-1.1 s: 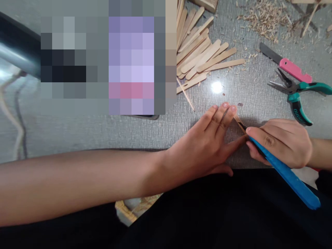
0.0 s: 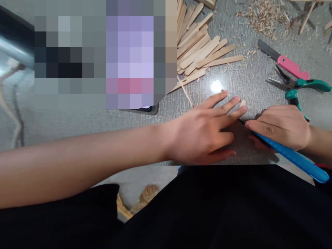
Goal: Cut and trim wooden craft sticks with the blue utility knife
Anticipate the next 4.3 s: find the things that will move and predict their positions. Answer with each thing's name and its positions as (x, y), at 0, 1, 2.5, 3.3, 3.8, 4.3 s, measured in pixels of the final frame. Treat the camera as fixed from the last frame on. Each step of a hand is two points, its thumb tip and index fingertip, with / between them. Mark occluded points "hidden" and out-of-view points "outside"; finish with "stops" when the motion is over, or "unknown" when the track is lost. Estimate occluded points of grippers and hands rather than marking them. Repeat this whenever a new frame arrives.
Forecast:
blue utility knife: (286, 153) (282, 155) (288, 159) (281, 166) (288, 157) (292, 133)
wooden craft stick: (238, 114) (233, 127) (232, 129) (231, 131) (240, 121) (239, 113)
left hand: (230, 151)/(228, 138) (228, 134)/(252, 109) (234, 140)/(251, 111) (241, 141)/(245, 103) (239, 144)/(244, 109) (230, 158)/(252, 120)
right hand: (249, 133)/(246, 129) (247, 138)/(242, 140) (251, 144)/(245, 141) (248, 148)/(241, 143) (251, 137)/(245, 131) (259, 123)/(253, 114)

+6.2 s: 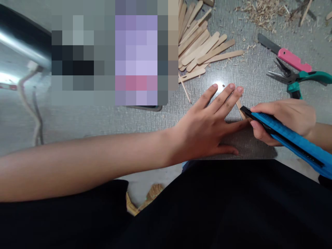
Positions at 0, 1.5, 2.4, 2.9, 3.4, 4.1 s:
wooden craft stick: (241, 109) (240, 113) (240, 113) (238, 116) stops
left hand: (235, 149)/(250, 116) (236, 134)/(238, 125) (230, 119)/(250, 103) (231, 110)/(236, 107) (238, 156)/(245, 125) (235, 163)/(249, 120)
right hand: (251, 122)/(246, 115) (255, 127)/(251, 124) (243, 131)/(252, 136) (250, 131)/(241, 122) unknown

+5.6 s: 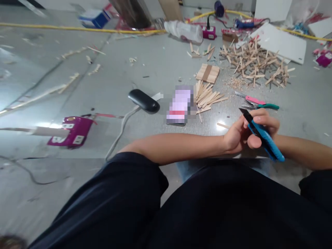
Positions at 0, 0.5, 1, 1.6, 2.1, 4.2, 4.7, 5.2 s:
blue utility knife: hidden (301, 89) (262, 121) (257, 125) (258, 124) hidden hidden hidden
wooden craft stick: (225, 126) (225, 126) (228, 135) (227, 132) (229, 132) (227, 135) (227, 134) (228, 132)

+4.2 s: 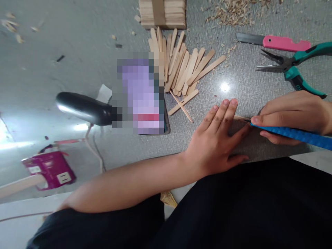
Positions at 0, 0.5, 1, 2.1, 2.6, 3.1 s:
wooden craft stick: (239, 118) (239, 117) (239, 114) (239, 123) stops
left hand: (246, 157)/(252, 122) (247, 156)/(252, 122) (245, 155)/(253, 123) (240, 137)/(250, 102) (241, 135)/(250, 95) (241, 137)/(252, 104)

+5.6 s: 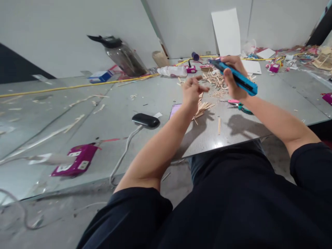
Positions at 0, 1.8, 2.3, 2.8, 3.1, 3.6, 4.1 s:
blue utility knife: hidden (244, 90) (247, 81) (250, 81) (245, 86) (243, 87) (255, 124)
wooden craft stick: (219, 125) (195, 134) (199, 132) (204, 136) (211, 142) (218, 141) (221, 142)
left hand: (197, 75)/(204, 77) (196, 126)/(198, 117) (196, 135)/(198, 135) (197, 135)/(201, 135) (209, 146)/(208, 143) (210, 143)/(211, 145) (217, 149)/(216, 148)

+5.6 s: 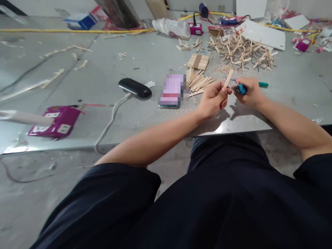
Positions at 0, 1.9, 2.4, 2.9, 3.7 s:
blue utility knife: (239, 89) (238, 99) (239, 97) (239, 96) (242, 89)
wooden craft stick: (227, 81) (233, 97) (234, 95) (233, 94) (231, 87)
left hand: (229, 86)/(227, 95) (241, 102)/(234, 114) (242, 104)/(236, 115) (241, 100)/(235, 111) (238, 91)/(236, 104)
right hand: (227, 92)/(239, 92) (230, 100)/(234, 100) unknown

